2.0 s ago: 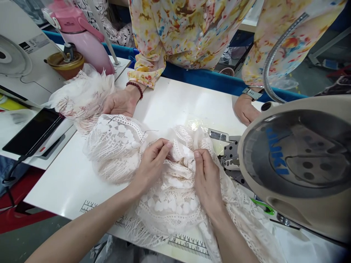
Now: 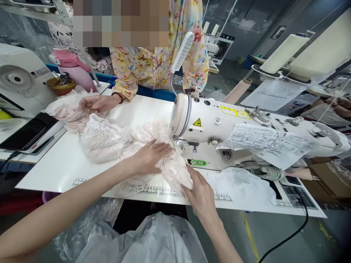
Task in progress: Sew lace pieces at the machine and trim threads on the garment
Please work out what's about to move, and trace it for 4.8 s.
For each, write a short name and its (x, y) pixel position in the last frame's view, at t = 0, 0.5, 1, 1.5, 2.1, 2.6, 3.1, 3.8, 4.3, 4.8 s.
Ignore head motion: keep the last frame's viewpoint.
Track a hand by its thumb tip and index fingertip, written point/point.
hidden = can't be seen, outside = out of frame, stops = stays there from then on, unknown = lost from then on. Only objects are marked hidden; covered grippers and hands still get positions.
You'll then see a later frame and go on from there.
bundle of cream lace pieces: (162, 157) (144, 152) (154, 154) (145, 154) (136, 112) (141, 73) (154, 74) (162, 78) stops
small lace piece with sheer lining: hidden hidden hidden hidden hidden (161, 178) (158, 184) (168, 221) outside outside
left hand: (158, 170)/(173, 151) (160, 160)/(154, 130) (162, 166)/(172, 154) (158, 152)/(162, 143) (143, 83)/(137, 77) (141, 30)/(141, 36) (151, 53)/(148, 54) (160, 194)/(156, 199) unknown
right hand: (188, 183)/(187, 164) (158, 162)/(150, 144) (166, 167)/(172, 156) (158, 179)/(170, 148) (133, 192)/(130, 178) unknown

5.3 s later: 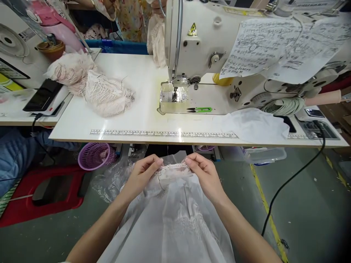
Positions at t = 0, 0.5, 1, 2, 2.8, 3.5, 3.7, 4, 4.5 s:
small lace piece with sheer lining: (173, 172) (172, 175) (167, 162) (170, 174) (173, 166) (163, 168) (159, 165) (154, 160) (157, 163)
left hand: (162, 159)/(157, 171) (160, 161)/(161, 175) (171, 164)/(172, 173) (171, 166)/(179, 174) (175, 162)/(181, 169) (168, 171)/(175, 176) (166, 173)/(173, 175) (164, 169)/(169, 168) (162, 170)/(168, 163)
right hand: (186, 158)/(184, 166) (188, 157)/(185, 163) (179, 167)/(174, 164) (177, 165)/(172, 165) (181, 155)/(179, 160) (177, 160)/(178, 166) (175, 161)/(175, 167) (184, 155)/(182, 160) (172, 167)/(171, 169)

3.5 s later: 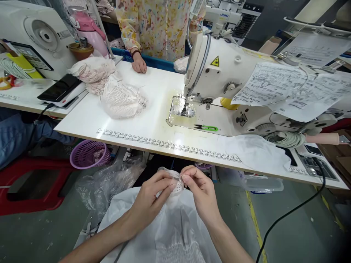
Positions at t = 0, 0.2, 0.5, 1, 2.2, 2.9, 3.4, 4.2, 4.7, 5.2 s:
small lace piece with sheer lining: (177, 183) (172, 180) (167, 176) (170, 181) (171, 188) (173, 185) (171, 187) (169, 185) (166, 184) (161, 190)
left hand: (172, 185)/(178, 192) (169, 187)/(176, 190) (167, 182)/(172, 181) (165, 183)/(172, 176) (170, 180)/(165, 190) (167, 178)/(166, 186) (164, 178)/(157, 187) (164, 181)/(158, 183) (168, 179)/(161, 184) (160, 168)/(156, 178)
right hand: (183, 175)/(183, 182) (180, 176)/(179, 182) (190, 171)/(187, 176) (175, 181)/(174, 183) (175, 177)/(175, 178) (181, 172)/(178, 174) (181, 172)/(178, 174) (180, 178)/(178, 171) unknown

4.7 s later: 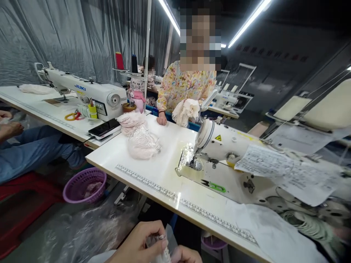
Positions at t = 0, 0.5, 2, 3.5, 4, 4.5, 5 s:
small lace piece with sheer lining: (166, 248) (159, 257) (159, 244) (159, 256) (159, 249) (158, 253) (162, 257)
left hand: (170, 241)/(160, 248) (165, 223)/(157, 236) (156, 210)/(149, 222) (166, 256)/(166, 260) (165, 248)/(159, 249) (164, 255)/(163, 253) (165, 255)/(168, 254)

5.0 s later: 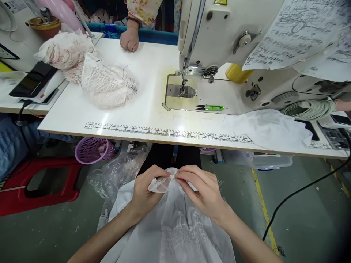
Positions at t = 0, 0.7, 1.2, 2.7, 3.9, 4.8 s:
small lace piece with sheer lining: (165, 182) (166, 185) (171, 185) (173, 183) (173, 181) hidden
green thread snips: (211, 107) (211, 107) (211, 107) (211, 107) (211, 107) (207, 101)
left hand: (168, 179)/(170, 178) (169, 179)/(172, 183) (170, 181)/(175, 183) (172, 165)/(169, 176) (173, 164)/(170, 176) unknown
right hand: (181, 178)/(175, 177) (185, 177)/(179, 178) (184, 179)/(176, 179) (178, 174)/(182, 180) (179, 167)/(181, 175) (219, 107)/(209, 98)

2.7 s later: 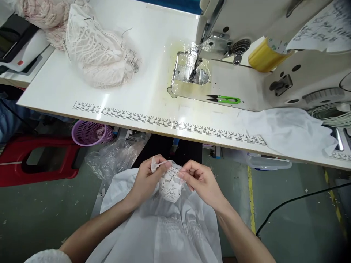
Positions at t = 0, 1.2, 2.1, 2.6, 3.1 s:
small lace piece with sheer lining: (171, 181) (171, 178) hidden hidden (188, 191)
green thread snips: (224, 99) (224, 99) (223, 89) (226, 134) (229, 191)
right hand: (178, 172)/(181, 178) (180, 165)/(181, 172) (236, 99)/(225, 86) unknown

